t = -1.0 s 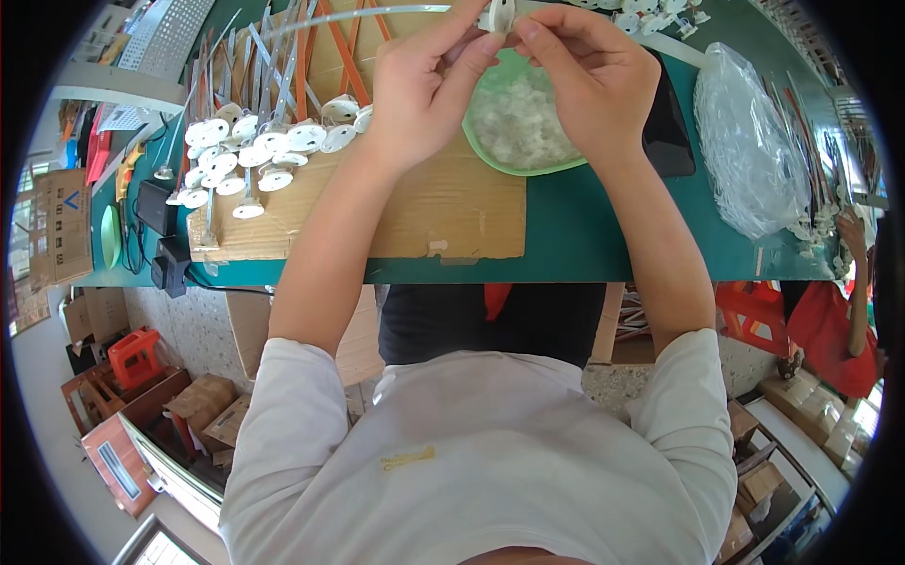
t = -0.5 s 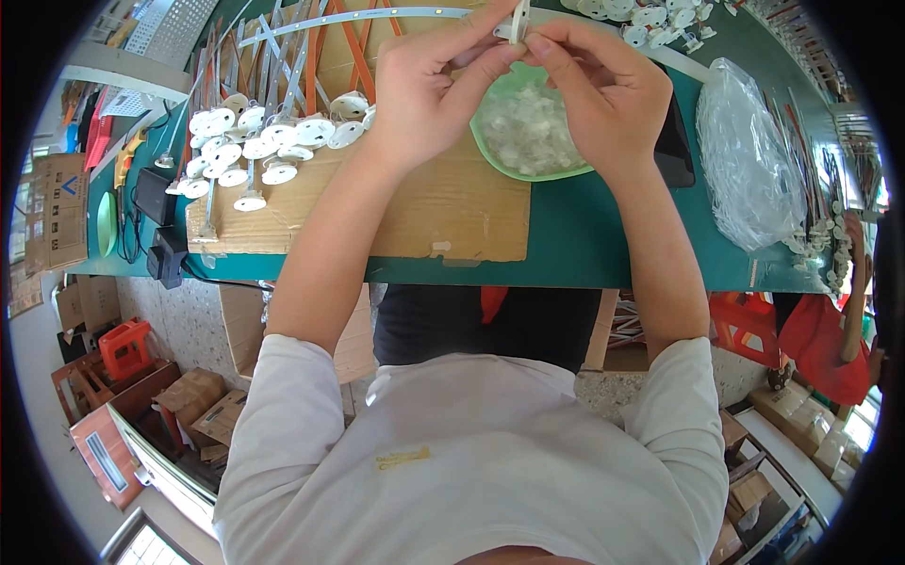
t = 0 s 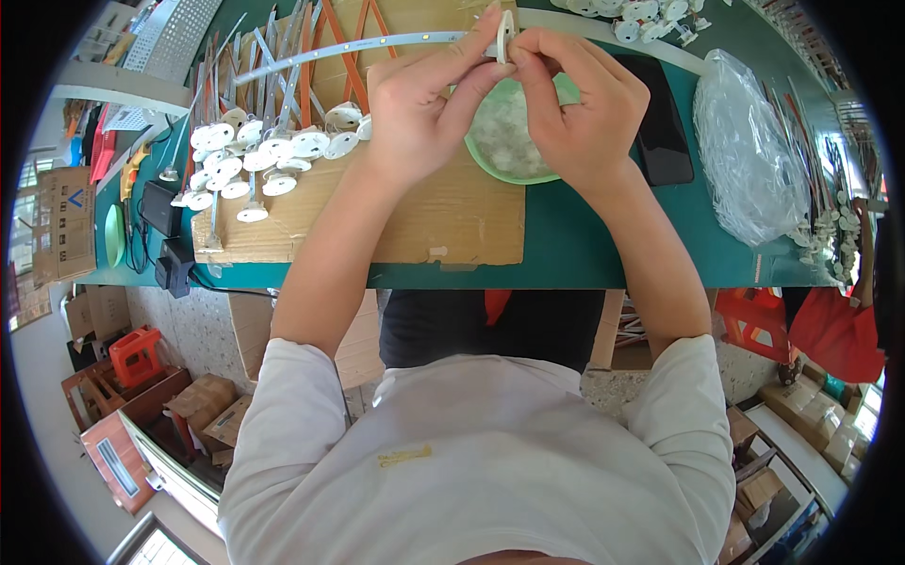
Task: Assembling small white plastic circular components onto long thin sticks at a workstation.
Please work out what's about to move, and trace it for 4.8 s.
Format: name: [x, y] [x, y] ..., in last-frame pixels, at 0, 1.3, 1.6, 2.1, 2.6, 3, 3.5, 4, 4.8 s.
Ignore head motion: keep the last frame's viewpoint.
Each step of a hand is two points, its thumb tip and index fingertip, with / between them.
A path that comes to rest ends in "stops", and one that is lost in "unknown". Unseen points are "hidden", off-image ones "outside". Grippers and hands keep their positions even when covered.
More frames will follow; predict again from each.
thin LED strip stick with white round base: [385, 42] hidden hidden [319, 56] stops
left hand: [496, 75]/[501, 19] [389, 15]/outside [509, 16]/[509, 16] [479, 14]/[458, 27] [491, 18]/[515, 25] [513, 39]/[504, 23] [520, 42]/outside [486, 17]/outside [471, 24]/[482, 16]
right hand: [521, 49]/[519, 43] [512, 49]/[514, 41] [547, 74]/[531, 51] [595, 14]/[592, 2] outside [664, 5]/outside [539, 27]/[541, 11] [525, 81]/[525, 69] [528, 75]/[532, 73]

